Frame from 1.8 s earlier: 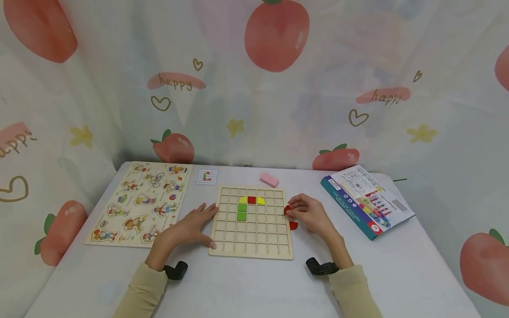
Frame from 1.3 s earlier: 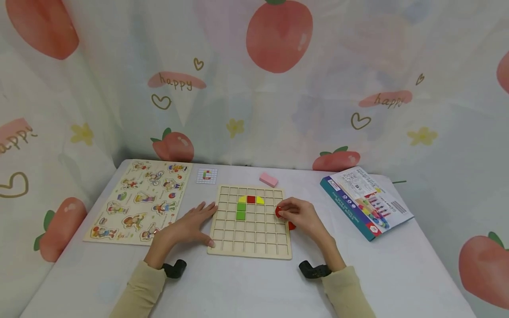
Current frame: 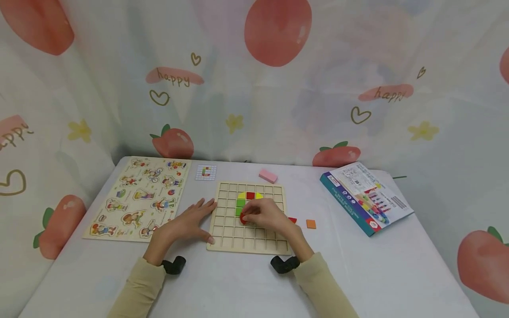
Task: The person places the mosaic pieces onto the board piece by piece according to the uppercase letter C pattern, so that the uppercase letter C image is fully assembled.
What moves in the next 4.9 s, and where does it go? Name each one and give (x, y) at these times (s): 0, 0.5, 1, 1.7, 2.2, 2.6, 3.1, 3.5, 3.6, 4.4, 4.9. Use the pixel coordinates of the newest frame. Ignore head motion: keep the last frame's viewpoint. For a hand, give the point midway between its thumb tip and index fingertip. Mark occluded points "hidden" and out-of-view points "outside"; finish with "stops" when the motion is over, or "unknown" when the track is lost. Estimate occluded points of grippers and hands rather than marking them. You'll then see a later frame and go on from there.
orange square mosaic piece: (311, 223) (311, 223) (311, 223) (311, 223) (311, 223) (310, 223) (310, 223) (310, 224) (309, 224) (294, 220) (282, 218)
right hand: (251, 216) (248, 218) (248, 220) (261, 216) (287, 215) (305, 217) (316, 220) (316, 223) (316, 222) (302, 217) (291, 216)

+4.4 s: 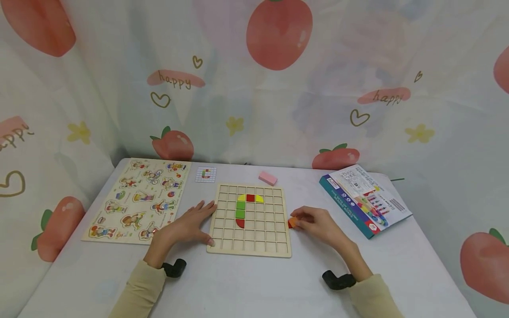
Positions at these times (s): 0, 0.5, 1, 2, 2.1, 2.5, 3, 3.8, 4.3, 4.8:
orange square mosaic piece: (294, 222) (282, 220) (270, 220) (249, 223) stops
right hand: (301, 219) (290, 218) (279, 219) (259, 223) (258, 224) (259, 224) (264, 220) (292, 220) (298, 223) (299, 223)

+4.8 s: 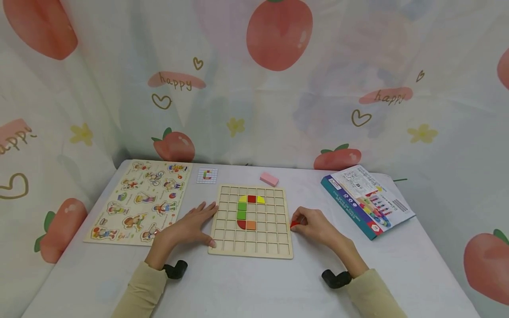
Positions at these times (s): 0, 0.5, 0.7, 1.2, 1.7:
red quarter-circle mosaic piece: (294, 223) (290, 222) (285, 222) (273, 223) (263, 225)
right hand: (301, 224) (296, 220) (292, 220) (281, 221) (271, 222)

